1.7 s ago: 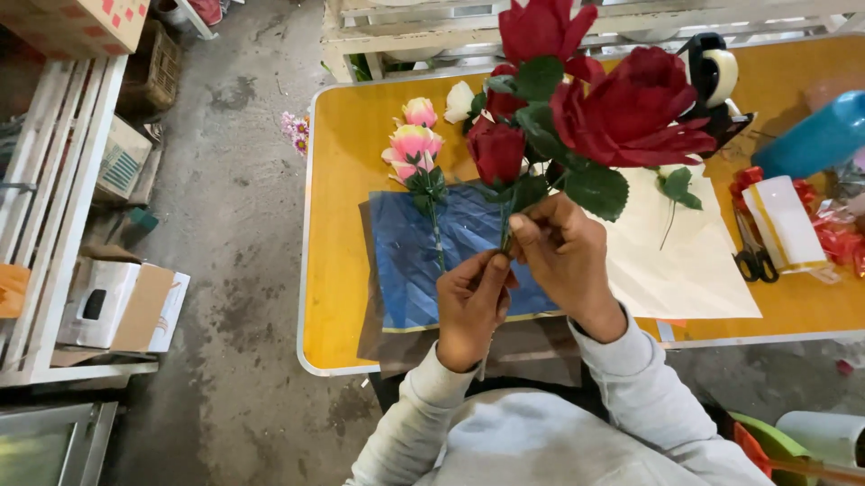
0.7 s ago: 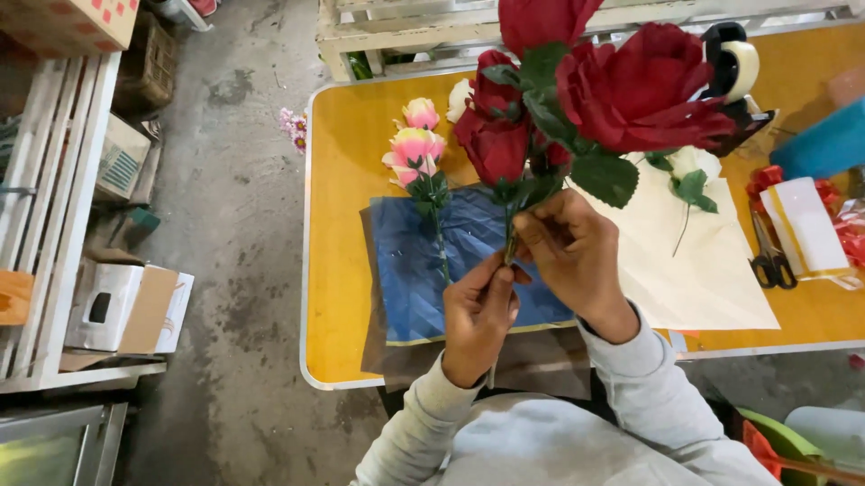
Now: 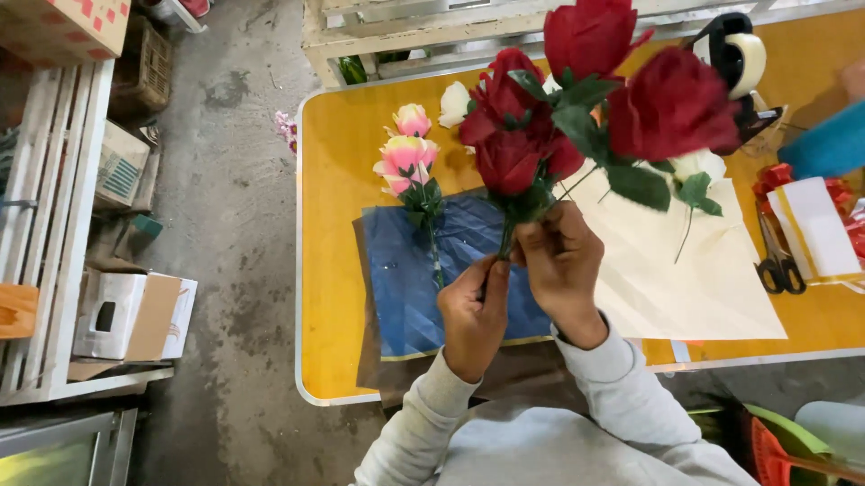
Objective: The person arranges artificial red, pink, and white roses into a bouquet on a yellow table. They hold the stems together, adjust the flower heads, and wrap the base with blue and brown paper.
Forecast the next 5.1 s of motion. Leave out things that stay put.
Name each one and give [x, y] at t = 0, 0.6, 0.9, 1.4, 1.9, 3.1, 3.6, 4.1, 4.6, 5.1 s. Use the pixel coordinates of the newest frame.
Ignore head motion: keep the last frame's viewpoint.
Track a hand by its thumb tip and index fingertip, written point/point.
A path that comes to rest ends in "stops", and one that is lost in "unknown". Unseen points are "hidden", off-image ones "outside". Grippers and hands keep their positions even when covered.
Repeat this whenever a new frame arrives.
bunch of red artificial roses: [530, 121] [537, 121] [527, 111] [488, 104] [482, 112] [518, 70] [491, 71] [469, 77] [492, 83] [505, 95]
single red artificial rose: [669, 115] [692, 107] [809, 80] [731, 130] [631, 152] [588, 157] [579, 164] [504, 201] [499, 142] [477, 147]
left hand: [497, 262]/[512, 260] [499, 256]/[518, 277] [493, 259]/[508, 230] [476, 249]/[495, 227] [489, 255]/[485, 223] [496, 222]/[492, 204] [482, 216]/[483, 201] [481, 215]/[481, 202] [476, 224]/[483, 207] [486, 235]/[492, 216]
right hand: [526, 219]/[524, 228] [539, 216]/[538, 226] [608, 196]/[598, 198] [562, 235]/[559, 232] [506, 251]/[515, 248] [516, 223]/[513, 220] [518, 237]/[514, 226] [499, 256]/[493, 252] [494, 229]/[495, 218] [502, 222]/[502, 215]

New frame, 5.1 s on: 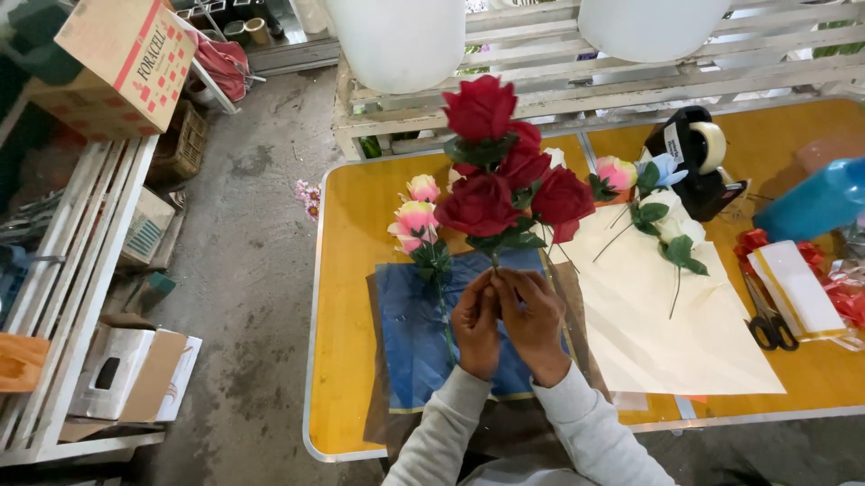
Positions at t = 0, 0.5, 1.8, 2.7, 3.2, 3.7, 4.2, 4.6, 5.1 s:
bunch of red artificial roses: [503, 169] [507, 168] [483, 159] [471, 161] [474, 165] [473, 164] [464, 168] [492, 175] [479, 170]
single red artificial rose: [480, 209] [588, 245] [493, 252] [489, 220] [572, 246] [619, 237] [609, 217] [594, 170] [573, 168]
left hand: [489, 287]/[493, 270] [496, 288]/[489, 272] [487, 273]/[493, 265] [482, 268]/[489, 252] [479, 264]/[469, 250] [476, 271]/[469, 254] [475, 275]/[478, 258] [484, 285]/[491, 268] [476, 275]/[485, 265]
right hand: [503, 274]/[503, 268] [525, 287]/[528, 284] [487, 314]/[484, 308] [487, 285]/[482, 279] [510, 293]/[509, 287] [527, 288]/[532, 279] [525, 272]/[528, 258] [511, 234]/[515, 232] [533, 251]/[540, 235]

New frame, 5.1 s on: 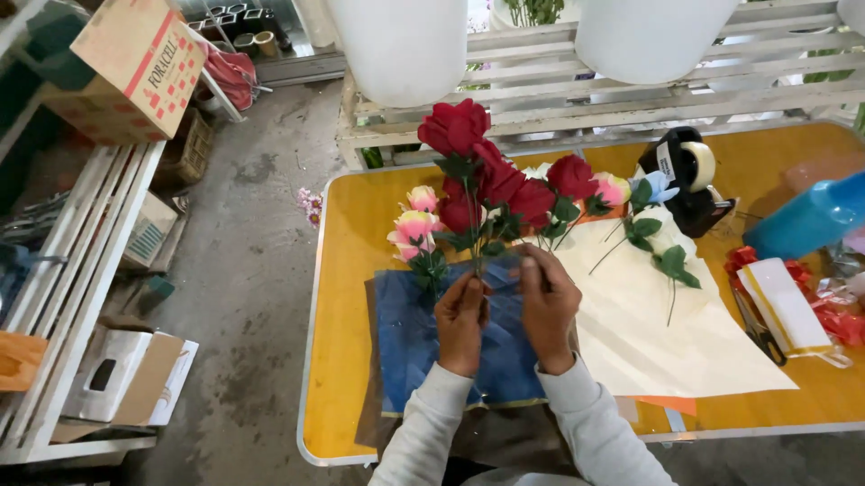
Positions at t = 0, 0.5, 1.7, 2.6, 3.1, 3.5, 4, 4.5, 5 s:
bunch of red artificial roses: [480, 182] [482, 194] [501, 204] [496, 203] [475, 202] [497, 194] [509, 184] [533, 198] [517, 200]
single red artificial rose: [570, 182] [498, 178] hidden hidden hidden hidden hidden hidden hidden
left hand: [475, 284]/[484, 275] [482, 275]/[487, 266] [493, 290]/[499, 273] [492, 292]/[496, 279] [471, 309]/[469, 286] [489, 300]/[492, 288] [501, 293]/[514, 288] [503, 301]/[517, 291] [506, 305]/[519, 302]
right hand: [531, 261]/[537, 246] [512, 291]/[512, 284] [507, 293]/[504, 287] [500, 292]/[502, 290] [484, 294]/[488, 284] [498, 292]/[505, 285] [510, 279]/[514, 275] [519, 289]/[518, 285] [620, 272]/[621, 261]

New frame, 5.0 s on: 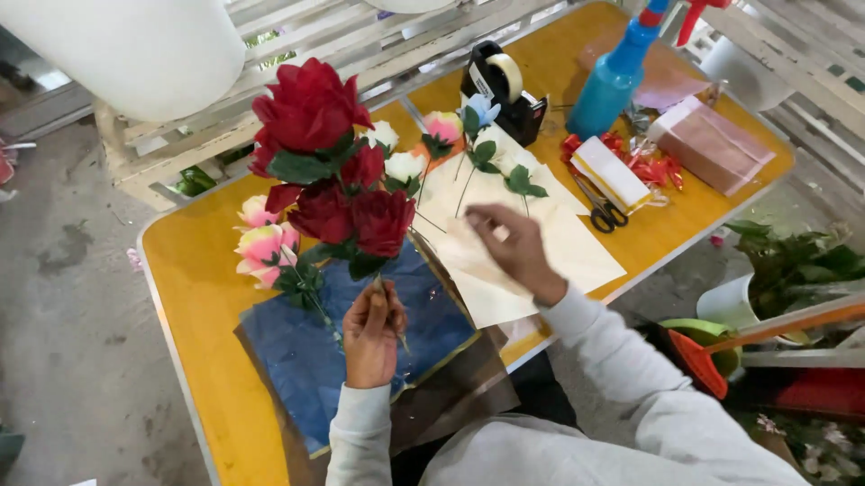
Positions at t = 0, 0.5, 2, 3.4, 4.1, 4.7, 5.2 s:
bunch of red artificial roses: [341, 182] [353, 218] [370, 223] [360, 212] [316, 151] [317, 177] [341, 181]
strip of clear tape: hidden hidden [526, 88] hidden [367, 278] [347, 295] hidden
left hand: [378, 293]/[391, 283] [400, 324]/[415, 313] [404, 334]/[417, 321] [397, 333]/[411, 318] [365, 288]/[370, 273] [354, 303]/[350, 283] [356, 302]/[367, 290]
right hand: [465, 214]/[462, 204] [554, 110]/[556, 106] [532, 83]/[537, 98] [536, 123]/[547, 123] [384, 288]/[376, 288] [357, 296]/[348, 304] [369, 296]/[373, 298]

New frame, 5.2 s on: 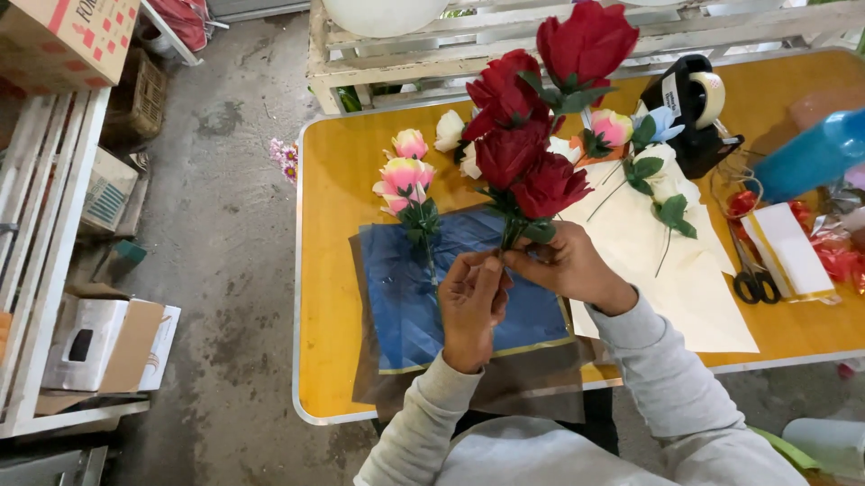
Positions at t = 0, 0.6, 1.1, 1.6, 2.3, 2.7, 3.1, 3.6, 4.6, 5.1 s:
bunch of red artificial roses: [530, 142] [530, 152] [513, 149] [506, 148] [489, 140] [502, 141] [498, 147] [493, 139] [523, 152] [442, 155]
left hand: [490, 259]/[502, 252] [489, 255]/[502, 264] [482, 260]/[490, 263] [478, 264]/[488, 261] [478, 256]/[482, 249] [475, 252]/[481, 242] [495, 263]/[483, 251] [486, 257]/[484, 243] [495, 261]/[496, 257] [468, 267]/[474, 264]
right hand: [507, 258]/[510, 262] [501, 264]/[498, 266] [498, 267]/[497, 266] [502, 263]/[507, 273] [501, 250]/[494, 232] [502, 245]/[499, 237] [501, 244]/[501, 247] [497, 242]/[505, 228] [498, 247]/[501, 244] [480, 255]/[490, 244]

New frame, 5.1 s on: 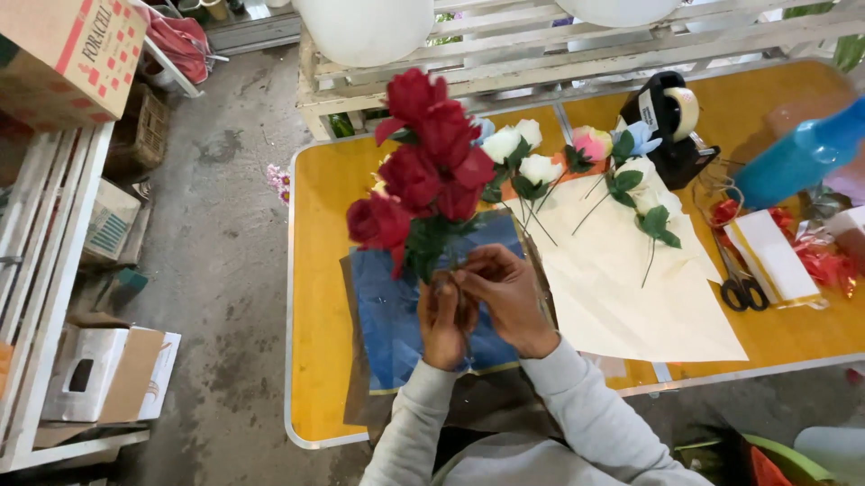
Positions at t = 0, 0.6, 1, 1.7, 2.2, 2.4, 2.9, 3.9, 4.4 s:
bunch of red artificial roses: [422, 175] [449, 202] [476, 203] [568, 164] [546, 166] [552, 168] [525, 122] [509, 125] [514, 128]
bunch of pink and yellow artificial roses: [392, 209] [392, 209] [392, 209] [392, 209] [400, 203] [379, 187] [387, 114] [473, 120] [467, 123]
left hand: [450, 283]/[457, 280] [454, 315]/[464, 300] [451, 331]/[468, 326] [502, 301]/[513, 306] [434, 288]/[430, 282] [428, 285]/[427, 276] [415, 229]/[403, 224] [471, 232]/[470, 231] [462, 234]/[464, 231]
right hand: [463, 271]/[472, 260] [455, 297]/[467, 295] [460, 309]/[456, 324] [525, 277]/[516, 262] [532, 278]/[525, 264] [531, 278]/[527, 263] [505, 225]/[514, 211] [471, 234]/[475, 215] [472, 235]/[474, 217]

